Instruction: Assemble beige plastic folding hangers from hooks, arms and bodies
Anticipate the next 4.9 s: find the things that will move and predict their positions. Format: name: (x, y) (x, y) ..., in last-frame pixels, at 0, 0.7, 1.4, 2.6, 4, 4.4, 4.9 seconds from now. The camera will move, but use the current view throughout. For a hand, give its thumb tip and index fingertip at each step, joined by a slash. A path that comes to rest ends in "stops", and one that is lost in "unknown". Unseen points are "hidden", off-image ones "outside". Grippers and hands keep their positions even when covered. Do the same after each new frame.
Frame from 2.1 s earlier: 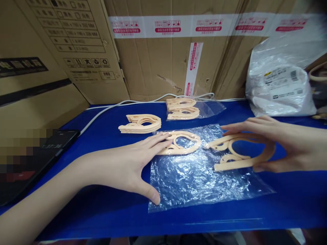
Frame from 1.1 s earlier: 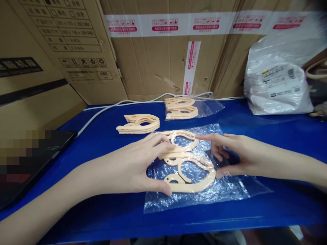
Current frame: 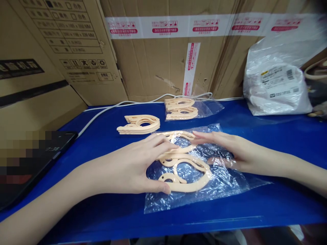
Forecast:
beige folding hanger: (140, 122) (140, 122) (140, 122) (140, 122) (145, 117) (193, 144) (221, 125)
left hand: (173, 192)/(180, 150) (173, 192)/(182, 152) (171, 192)/(184, 152) (168, 184)/(183, 146) (144, 128)/(141, 106) (181, 162)/(182, 124) (178, 148)/(179, 114)
right hand: (213, 161)/(194, 131) (215, 185)/(190, 136) (215, 182)/(191, 136) (212, 141)/(201, 132) (221, 130)/(212, 124) (213, 163)/(206, 123) (226, 142)/(223, 99)

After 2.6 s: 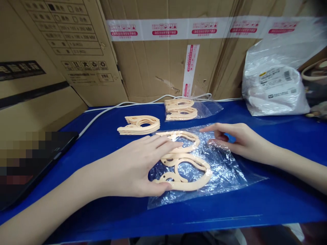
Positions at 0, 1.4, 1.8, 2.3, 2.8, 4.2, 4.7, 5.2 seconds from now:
beige folding hanger: (141, 122) (145, 118) (192, 144) (220, 126) (247, 140) (183, 140) (179, 140) (178, 139)
left hand: (168, 184)/(183, 146) (145, 129)/(141, 107) (182, 162)/(182, 124) (178, 148)/(178, 114) (155, 134)/(160, 136) (155, 133)/(161, 133) (154, 131)/(161, 131) (156, 130)/(159, 133)
right hand: (211, 142)/(200, 132) (220, 130)/(211, 124) (212, 163)/(205, 124) (225, 142)/(222, 101) (256, 143)/(235, 115) (202, 147)/(197, 121) (199, 145)/(193, 124) (196, 146)/(192, 125)

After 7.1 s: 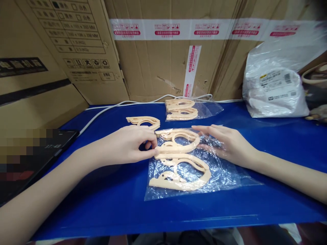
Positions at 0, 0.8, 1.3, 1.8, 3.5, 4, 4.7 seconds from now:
beige folding hanger: (143, 122) (142, 124) (146, 114) (194, 146) (230, 159) (207, 169) (184, 170)
left hand: (160, 151)/(150, 153) (138, 133)/(136, 115) (144, 123)/(143, 101) (182, 162)/(197, 127) (152, 185)/(173, 142) stops
right hand: (200, 145)/(193, 129) (216, 133)/(202, 119) (225, 129)/(209, 114) (206, 162)/(198, 137) (248, 162)/(222, 133) (235, 172)/(206, 136) (212, 180)/(190, 141)

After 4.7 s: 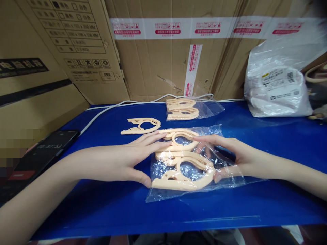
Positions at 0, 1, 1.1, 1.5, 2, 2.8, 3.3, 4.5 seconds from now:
beige folding hanger: (142, 126) (143, 125) (143, 125) (139, 119) (202, 154) (220, 130) (242, 146) (186, 150)
left hand: (153, 186)/(173, 143) (139, 134)/(138, 114) (139, 133)/(139, 116) (141, 130)/(136, 110) (183, 169)/(192, 128) (185, 159)/(186, 115) (175, 150)/(173, 124) (181, 161)/(189, 134)
right hand: (214, 181)/(191, 141) (214, 173)/(194, 146) (214, 170)/(195, 143) (223, 138)/(210, 121) (214, 174)/(206, 136) (226, 151)/(215, 112) (252, 151)/(229, 120) (215, 150)/(200, 126)

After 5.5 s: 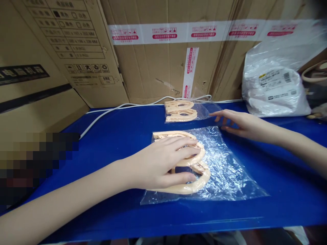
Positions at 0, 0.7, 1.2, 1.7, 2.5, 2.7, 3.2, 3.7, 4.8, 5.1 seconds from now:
clear plastic bag: (199, 167) (197, 170) (179, 150) (174, 156) (149, 77) (175, 107) (180, 104) (181, 105) (183, 104) (190, 106)
beige folding hanger: (181, 179) hidden hidden (171, 172) hidden hidden hidden hidden hidden hidden
beige folding hanger: (183, 150) (179, 150) (177, 150) (174, 151) hidden hidden hidden hidden hidden hidden
left hand: (197, 183)/(203, 155) (219, 183)/(239, 146) (211, 190)/(205, 190) (195, 194)/(195, 187) (139, 50)/(139, 42) (186, 81)/(184, 71) (190, 112)/(194, 107) (185, 120)/(194, 114) (191, 138)/(188, 115) (181, 156)/(178, 133)
right hand: (219, 127)/(208, 117) (193, 124)/(197, 126) (179, 129)/(184, 131) (187, 109)/(192, 114) (186, 116)/(179, 108) (185, 116)/(179, 110) (197, 102)/(194, 104) (188, 104)/(181, 99) (188, 113)/(181, 93) (191, 148)/(181, 128)

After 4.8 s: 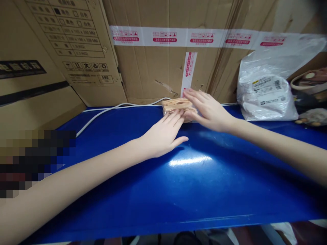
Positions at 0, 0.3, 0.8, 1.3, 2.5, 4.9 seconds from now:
clear plastic bag: (180, 106) (188, 108) (188, 108) (188, 108) (185, 108) (281, 140)
left hand: (188, 139)/(185, 117) (178, 156)/(175, 134) (177, 157)/(175, 135) (177, 157)/(175, 135) (168, 103)/(166, 95) (165, 100)/(167, 100)
right hand: (185, 115)/(179, 95) (187, 148)/(179, 129) (188, 147)/(179, 132) (188, 146)/(180, 132) (190, 93)/(186, 101) (261, 135)/(250, 127)

